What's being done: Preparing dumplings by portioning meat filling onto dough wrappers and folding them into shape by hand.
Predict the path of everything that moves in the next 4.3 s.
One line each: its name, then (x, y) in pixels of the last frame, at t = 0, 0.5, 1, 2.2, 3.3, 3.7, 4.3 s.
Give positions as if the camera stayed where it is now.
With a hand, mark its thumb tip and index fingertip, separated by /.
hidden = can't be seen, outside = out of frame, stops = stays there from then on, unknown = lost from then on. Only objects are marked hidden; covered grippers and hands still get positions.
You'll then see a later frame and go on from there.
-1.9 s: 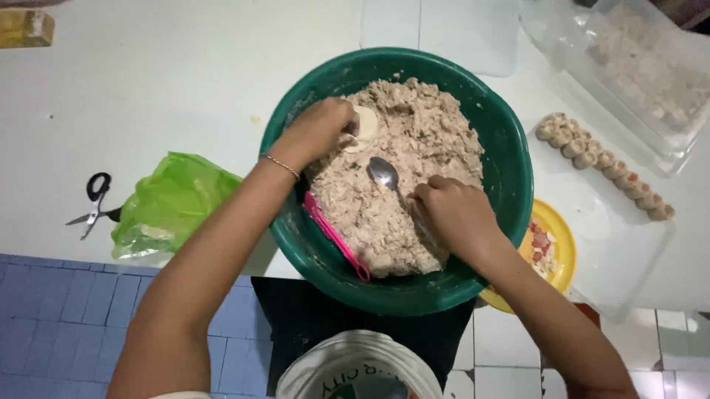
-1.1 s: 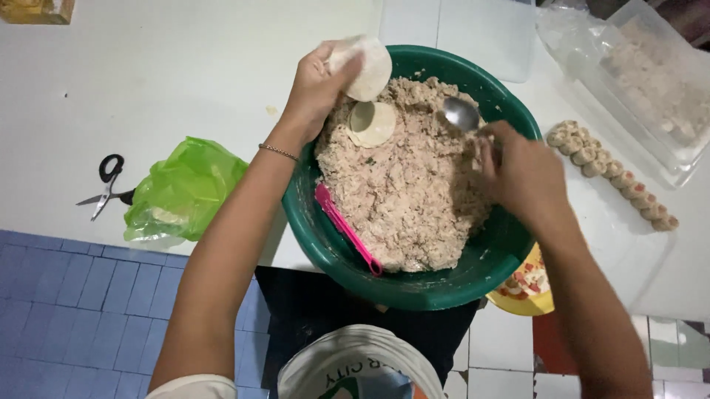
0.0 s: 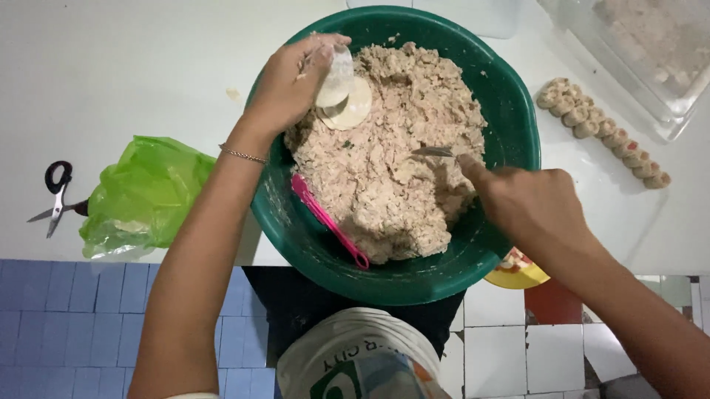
metal spoon: (442, 152) (428, 168) (462, 152) (508, 151) (454, 187) (436, 209) (445, 185)
round dumpling wrapper: (335, 75) (343, 67) (363, 62) (399, 167) (379, 173) (381, 195) (374, 176)
left hand: (332, 50)/(349, 44) (333, 45)/(342, 57) (349, 46)/(353, 34) (407, 207)/(380, 162) (390, 161)/(412, 166) (380, 162)/(390, 188) (379, 186)/(407, 143)
right hand: (500, 186)/(469, 155) (454, 189)/(450, 187) (480, 172)/(465, 158) (460, 206)/(482, 207) (483, 217)/(472, 214) (473, 239)/(464, 226) (476, 213)/(482, 227)

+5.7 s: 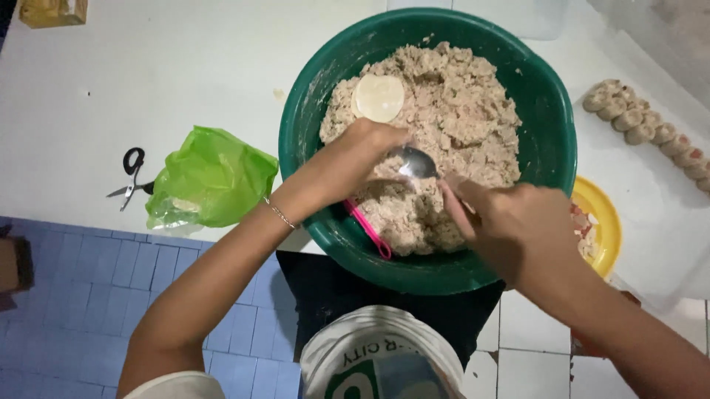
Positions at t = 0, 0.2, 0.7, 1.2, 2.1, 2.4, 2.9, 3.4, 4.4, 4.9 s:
metal spoon: (427, 171) (425, 184) (458, 135) (464, 174) (444, 183) (450, 168) (449, 178) (439, 184) (460, 164) (430, 174)
round dumpling wrapper: (387, 168) (389, 175) (364, 159) (396, 168) (388, 171) (407, 169) (399, 177) (398, 184) (404, 165) (387, 169)
left hand: (387, 160)/(410, 166) (412, 189)/(395, 177) (374, 180)/(388, 145) (393, 164)/(406, 158) (380, 160)/(390, 177) (415, 176)/(438, 158) (409, 178)/(438, 167) (436, 220)/(424, 186) (416, 162)/(423, 153) (417, 174)/(423, 165)
right hand: (447, 193)/(451, 186) (449, 207)/(435, 194) (475, 159)/(470, 148) (488, 205)/(497, 208) (486, 204)/(482, 216) (483, 193)/(488, 209) (487, 203)/(485, 221) (472, 207)/(478, 221) (491, 185)/(499, 199) (463, 192)/(465, 198)

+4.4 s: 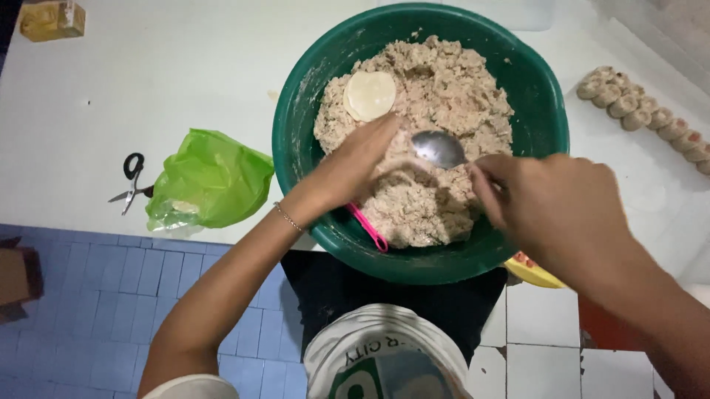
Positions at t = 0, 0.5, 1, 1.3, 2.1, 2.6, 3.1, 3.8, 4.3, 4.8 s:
metal spoon: (453, 156) (423, 167) (420, 162) (431, 163) (444, 167) (436, 160) (452, 155) stops
round dumpling wrapper: (394, 157) (376, 162) (385, 159) (383, 157) (368, 137) (393, 149) (375, 188) (400, 224) (389, 212) (390, 214)
left hand: (405, 154)/(412, 145) (407, 166)/(412, 157) (420, 178)/(401, 158) (413, 171)/(422, 148) (401, 160)/(393, 132) (432, 184)/(415, 154) (354, 136)/(391, 112) (432, 254)/(432, 223) (423, 239)/(401, 220) (423, 235)/(405, 219)
right hand: (478, 173)/(488, 187) (451, 180)/(454, 187) (442, 178)/(452, 194) (457, 179)/(462, 185) (469, 183)/(473, 186) (436, 167)/(458, 146) (379, 213)/(375, 169) (457, 270)/(474, 191) (592, 206)/(598, 193) (574, 196)/(578, 185)

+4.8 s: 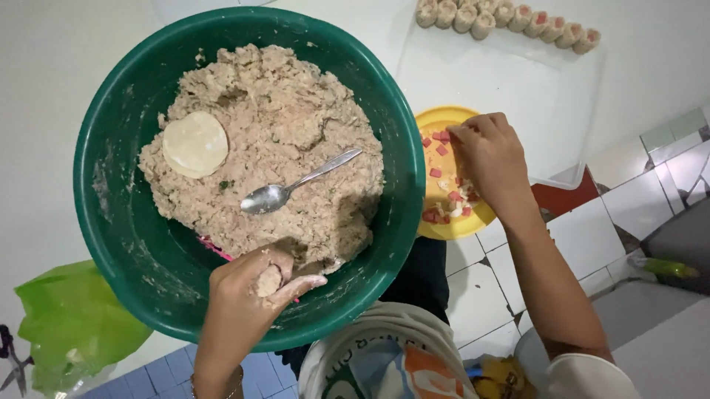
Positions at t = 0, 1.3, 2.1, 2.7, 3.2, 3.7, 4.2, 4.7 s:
round dumpling wrapper: (267, 282) (299, 253) (264, 279) (265, 280) (248, 265) (245, 291) (241, 285) (273, 236)
left hand: (315, 282)/(287, 277) (306, 255)/(320, 239) (269, 272)/(268, 294) (259, 258)/(270, 283) (278, 254)/(274, 258) (265, 250)/(268, 263) (272, 257)/(275, 257) (275, 257)/(275, 196)
right hand: (454, 140)/(454, 127) (348, 264)/(335, 260) (290, 309)/(272, 275) (294, 298)/(282, 271) (270, 296)/(279, 280) (254, 283)/(272, 261) (261, 282)/(282, 247) (268, 305)/(273, 276)

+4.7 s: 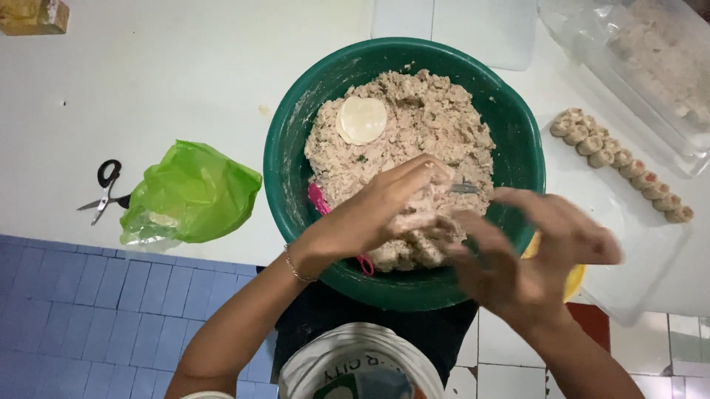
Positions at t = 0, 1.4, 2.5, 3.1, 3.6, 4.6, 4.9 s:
metal spoon: (455, 188) (455, 188) (455, 188) (455, 188) (402, 182) (430, 77) (409, 110)
round dumpling wrapper: (419, 206) (441, 208) (631, 179) hidden hidden hidden hidden
round dumpling wrapper: hidden hidden hidden hidden (364, 117) (339, 119) (329, 114)
left hand: (403, 224)/(449, 177) (448, 179)/(469, 158) (365, 217)/(362, 202) (355, 175)/(364, 161) (341, 136)/(356, 127) (335, 109)/(331, 97) (314, 97)/(329, 99)
right hand: (449, 235)/(457, 219) (428, 230)/(437, 188) (613, 177)/(626, 165) (632, 145)/(649, 126) (412, 193)/(414, 182) (453, 98)/(463, 127) (455, 132)/(433, 108)

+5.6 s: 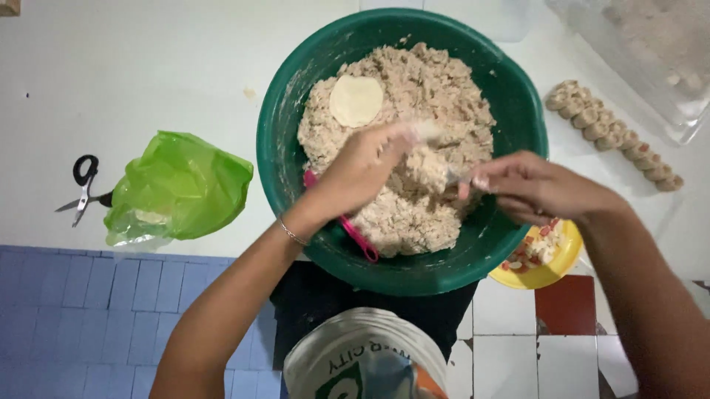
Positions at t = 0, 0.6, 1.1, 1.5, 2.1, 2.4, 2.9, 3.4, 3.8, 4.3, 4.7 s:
metal spoon: (457, 177) (494, 182) (469, 203) (470, 201) (477, 140) (459, 177) (439, 198) (442, 198) (480, 165) (478, 152) (495, 164)
round dumpling wrapper: (415, 133) (401, 137) (423, 155) (395, 151) (422, 168) (398, 169) (421, 184) (398, 173) (383, 173) (425, 213) (439, 221)
left hand: (414, 139)/(428, 123) (394, 147)/(398, 146) (436, 170)/(428, 161) (407, 152)/(406, 147) (416, 173)/(398, 207) (386, 142)/(376, 149) (391, 167)/(431, 163) (398, 210)/(398, 175) (349, 173)/(369, 154) (471, 244)/(428, 167) (488, 261)/(466, 181)
right hand: (488, 183)/(461, 199) (522, 189)/(503, 209) (494, 209)/(489, 231) (492, 210)/(488, 226) (474, 182)/(470, 176) (481, 180)/(462, 209) (461, 209)/(484, 236) (477, 217)/(484, 245) (497, 193)/(502, 230) (443, 211)/(453, 205) (456, 229)/(478, 215)

